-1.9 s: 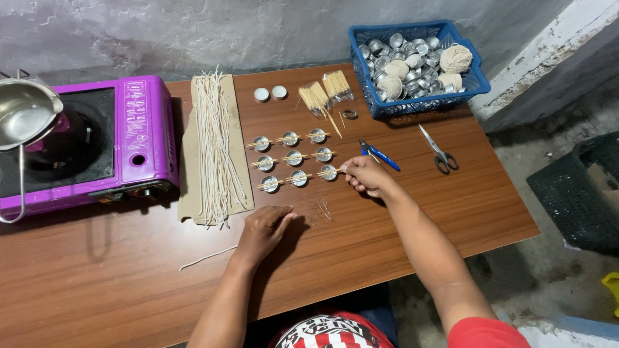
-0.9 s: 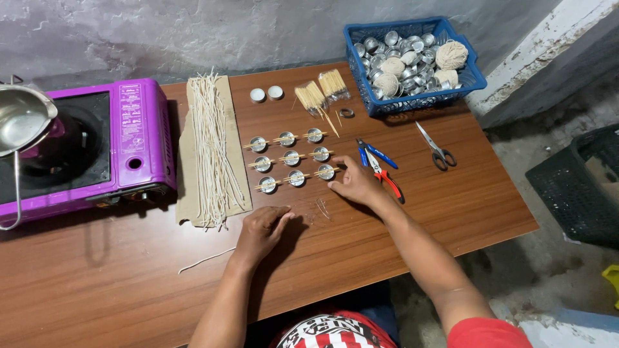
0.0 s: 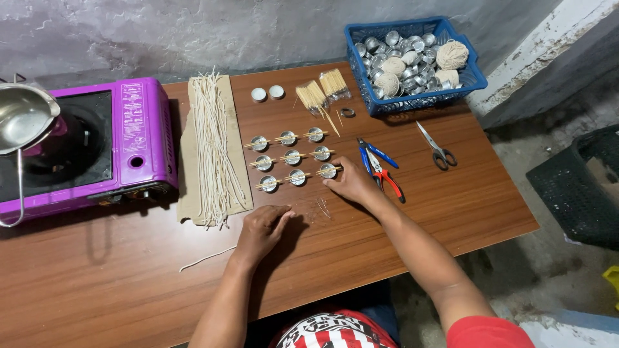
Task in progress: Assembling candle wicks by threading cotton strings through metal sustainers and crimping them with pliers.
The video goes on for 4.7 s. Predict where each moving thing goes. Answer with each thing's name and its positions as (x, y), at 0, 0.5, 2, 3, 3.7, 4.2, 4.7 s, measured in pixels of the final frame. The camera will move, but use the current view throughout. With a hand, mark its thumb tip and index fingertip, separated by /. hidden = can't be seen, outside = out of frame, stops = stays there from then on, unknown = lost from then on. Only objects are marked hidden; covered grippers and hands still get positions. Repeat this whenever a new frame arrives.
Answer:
long white cotton string: (227, 249) (227, 249) (227, 249) (227, 249) (227, 249) (227, 249) (208, 258)
left hand: (290, 214)/(291, 210) (287, 213)/(287, 209) (285, 212)/(286, 207) (282, 210)/(283, 207) (276, 206)/(275, 202) (275, 213)/(275, 211) (257, 238)/(254, 242)
right hand: (325, 187)/(332, 168) (335, 186)/(342, 167) (372, 151)/(372, 141) (316, 110)/(309, 103) (312, 106)/(309, 101) (311, 109)/(313, 106) (417, 149)/(403, 140)

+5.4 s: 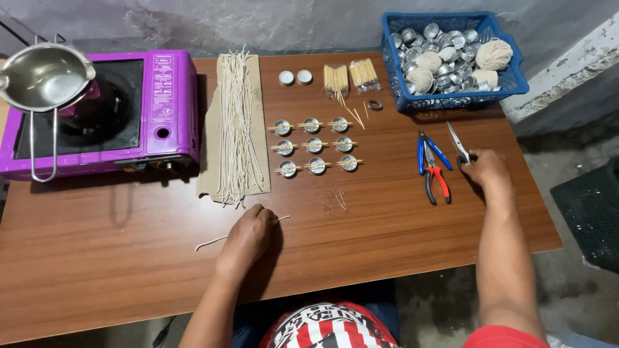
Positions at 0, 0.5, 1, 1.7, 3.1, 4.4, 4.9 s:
black-handled scissors: (464, 154) (472, 153) (410, 170) (307, 234) (296, 231) stops
long white cotton string: (226, 237) (233, 225) (235, 227) (230, 226) (235, 240) stops
left hand: (273, 220)/(268, 225) (282, 215)/(278, 216) (286, 212)/(284, 209) (278, 209)/(276, 207) (283, 218)/(282, 216) (286, 222)/(286, 220) (284, 222)/(285, 220)
right hand: (464, 165)/(471, 152) (471, 169)/(481, 158) (402, 201)/(407, 172) (313, 257)/(309, 247) (295, 254)/(294, 244) stops

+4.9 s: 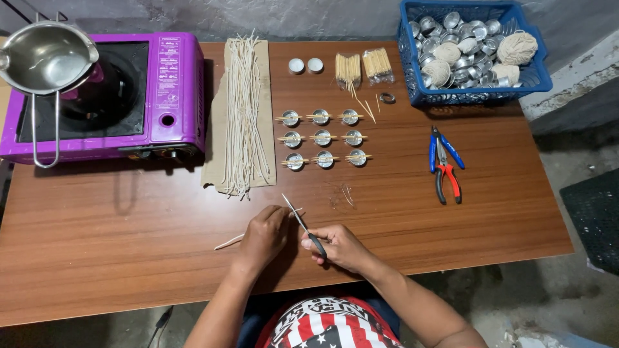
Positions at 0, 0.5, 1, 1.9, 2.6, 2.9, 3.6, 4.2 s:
black-handled scissors: (307, 229) (305, 229) (310, 231) (312, 230) (329, 230) (375, 179) (489, 164) (488, 166)
long white cotton string: (243, 235) (241, 236) (238, 230) (241, 224) (225, 222) (228, 219) stops
left hand: (290, 216)/(292, 214) (291, 214)/(292, 213) (287, 213)/(290, 209) (288, 217)/(296, 215) (274, 210)/(278, 209) (277, 213)/(278, 214) (282, 211)/(283, 212) (292, 216)/(291, 211)
right hand: (301, 245)/(297, 238) (301, 245)/(297, 238) (310, 235)/(303, 239) (313, 238)/(302, 215) (331, 255)/(322, 226) (380, 202)/(376, 175) (487, 179)/(491, 170) (488, 180)/(484, 172)

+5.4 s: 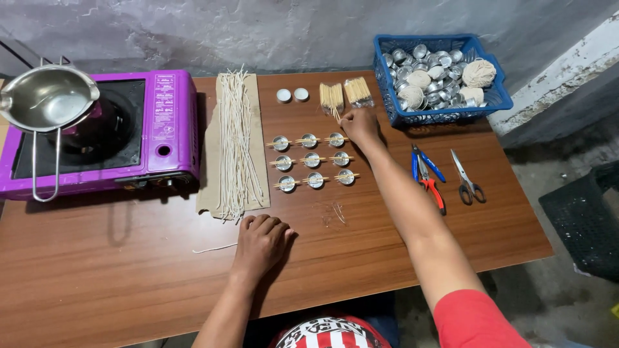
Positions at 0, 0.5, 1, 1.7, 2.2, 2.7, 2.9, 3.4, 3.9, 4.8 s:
pair of wooden toothpicks: hidden hidden (334, 113) (344, 120) (333, 152) (307, 209) (306, 210) (308, 214) (307, 216) (299, 211)
left hand: (291, 229)/(287, 228) (289, 228)/(286, 228) (288, 228)/(285, 228) (290, 228)/(287, 226) (298, 219)/(301, 213) (306, 207)/(304, 205) (302, 207)/(300, 207) (309, 213)/(306, 209) (306, 217)/(302, 201) (295, 206)/(287, 193)
right hand: (341, 124)/(340, 121) (335, 116)/(338, 119) (334, 121)/(340, 121) (344, 127)/(349, 129) (342, 167)/(341, 164) (312, 220)/(317, 217) (310, 217)/(313, 215) (312, 220)/(312, 219) (310, 221)/(310, 220) (310, 219)/(306, 216)

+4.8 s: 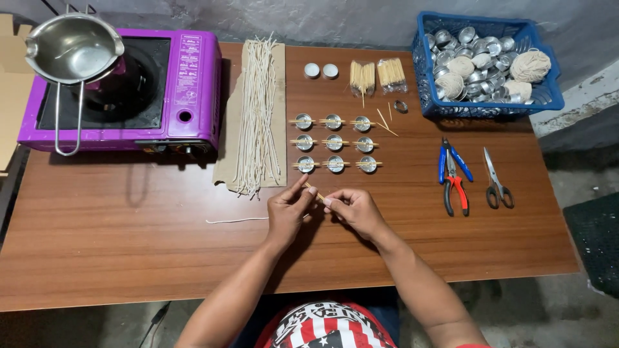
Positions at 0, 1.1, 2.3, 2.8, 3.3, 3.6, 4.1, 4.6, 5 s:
pair of wooden toothpicks: (317, 194) (322, 193) (325, 196) (319, 192) (319, 192) (321, 191) (329, 194) (330, 195) (325, 192)
thin metal wire: hidden hidden hidden hidden (351, 201) (348, 201) (337, 202) (335, 202) (329, 199)
left hand: (312, 189)/(305, 174) (317, 192)/(313, 184) (320, 195)/(323, 196) (314, 195)/(318, 194) (314, 194)/(318, 193) (316, 193)/(319, 192) (325, 196)/(329, 192) (325, 196)/(328, 195) (320, 193)/(322, 194)
right hand: (326, 204)/(323, 200) (334, 193)/(333, 193) (346, 189)/(342, 185) (355, 191)/(352, 184) (331, 217)/(344, 189) (342, 202)/(344, 198) (340, 203)/(337, 200) (336, 203)/(334, 202) (328, 204)/(331, 197)

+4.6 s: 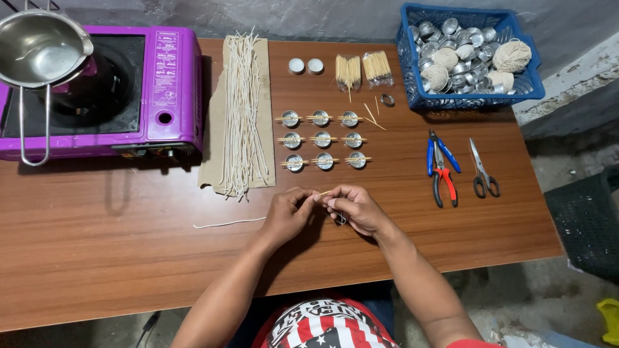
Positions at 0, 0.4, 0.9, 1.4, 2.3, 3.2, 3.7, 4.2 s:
pair of wooden toothpicks: (321, 194) (317, 191) (316, 190) (319, 193) (322, 196) (323, 198) (322, 204) (322, 209)
left hand: (317, 196)/(320, 194) (311, 192)/(314, 193) (313, 191)/(315, 191) (314, 196)/(318, 193) (316, 199)/(321, 195) (318, 201)/(323, 198) (318, 205)/(323, 203) (317, 212)/(322, 210)

